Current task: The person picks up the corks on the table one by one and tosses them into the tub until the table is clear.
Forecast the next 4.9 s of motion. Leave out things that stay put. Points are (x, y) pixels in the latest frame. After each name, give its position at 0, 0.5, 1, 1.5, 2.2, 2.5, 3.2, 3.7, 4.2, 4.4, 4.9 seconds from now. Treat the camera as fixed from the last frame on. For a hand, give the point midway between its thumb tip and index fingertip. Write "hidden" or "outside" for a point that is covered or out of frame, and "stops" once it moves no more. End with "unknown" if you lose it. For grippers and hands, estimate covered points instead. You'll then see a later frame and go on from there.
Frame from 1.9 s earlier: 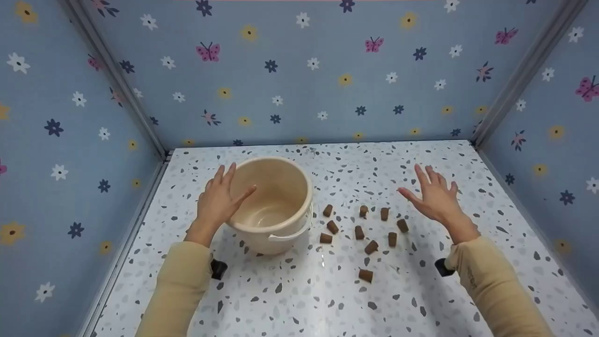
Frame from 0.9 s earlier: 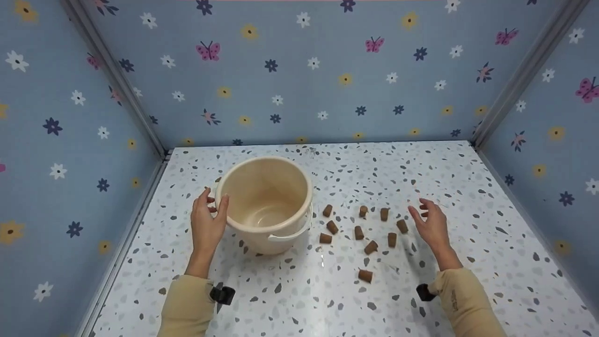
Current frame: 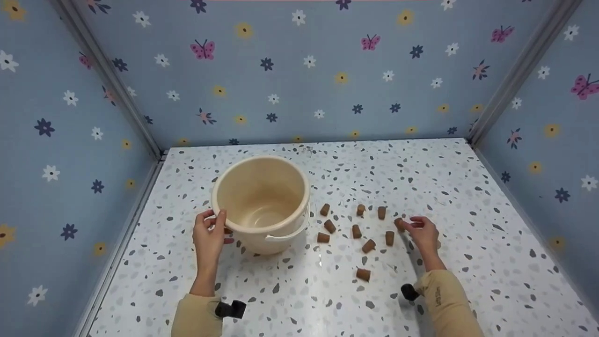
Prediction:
brown cork: (400, 225) (400, 224) (399, 224) (399, 223) (390, 214) (379, 211) (346, 206) (319, 198) (302, 192) (296, 190) (284, 214)
right hand: (400, 215) (395, 220) (394, 221) (394, 220) (383, 211) (372, 208) (340, 205) (312, 197) (295, 191) (289, 188) (281, 183)

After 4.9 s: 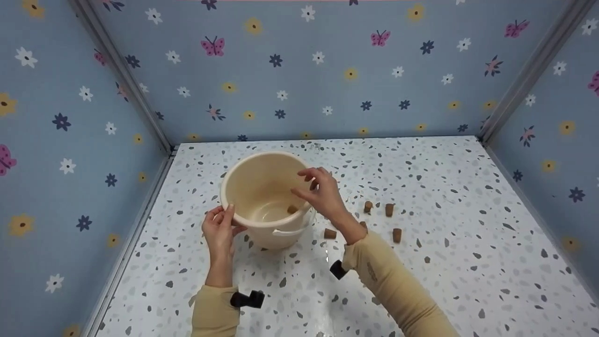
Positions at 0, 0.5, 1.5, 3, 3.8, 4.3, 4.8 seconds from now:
right hand: (288, 179) (295, 181) (337, 193) (383, 214) (390, 228) stops

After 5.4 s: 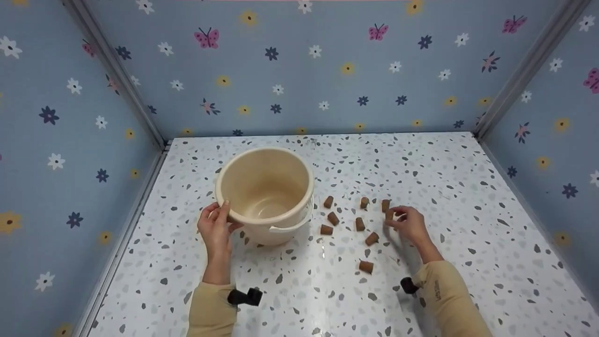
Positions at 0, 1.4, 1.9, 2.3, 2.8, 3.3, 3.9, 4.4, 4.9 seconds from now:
brown cork: (389, 216) (348, 174) (323, 166) (304, 170) (297, 187) (291, 204) stops
right hand: (381, 211) (340, 170) (315, 164) (297, 167) (286, 172) (299, 184) (314, 199) (334, 210) (351, 219)

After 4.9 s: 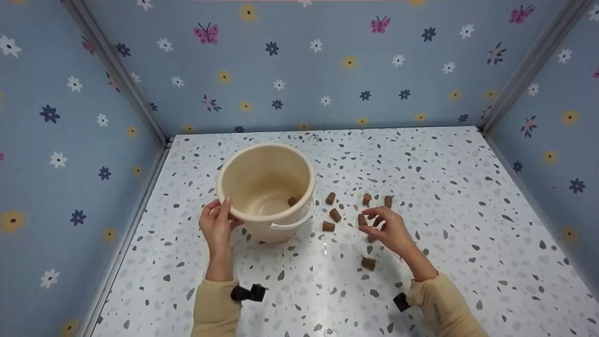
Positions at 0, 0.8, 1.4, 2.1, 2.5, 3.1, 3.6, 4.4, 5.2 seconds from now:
brown cork: (372, 238) (372, 238) (374, 235) (374, 234) (376, 234) (381, 219) (367, 201) (336, 180) (302, 174)
right hand: (353, 216) (366, 224) (367, 230) (366, 231) (368, 230) (372, 215) (358, 200) (327, 179) (294, 173)

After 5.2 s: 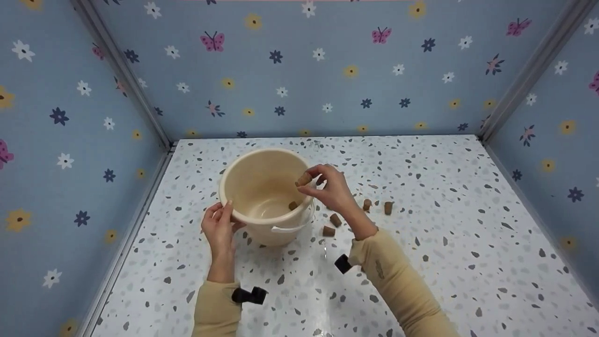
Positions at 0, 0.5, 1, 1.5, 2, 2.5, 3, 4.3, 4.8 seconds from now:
brown cork: (303, 179) (279, 194) (255, 210) stops
right hand: (296, 177) (286, 176) (292, 182) (301, 193) (318, 203) (334, 216) (347, 231) (363, 264) (364, 268)

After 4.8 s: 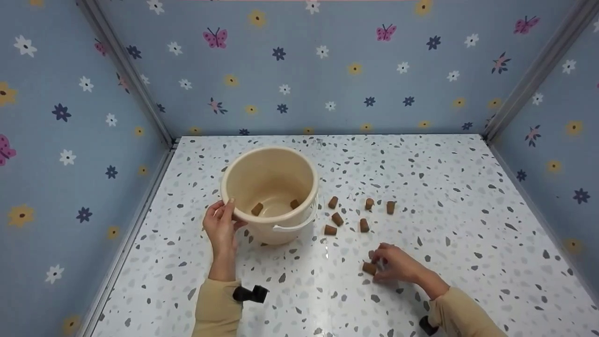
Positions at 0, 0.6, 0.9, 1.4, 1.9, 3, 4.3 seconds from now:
brown cork: (370, 269) (366, 266) (363, 262) (359, 247) (357, 229) (313, 192) hidden
right hand: (365, 268) (363, 264) (358, 260) (355, 246) (353, 230) (308, 192) (296, 171)

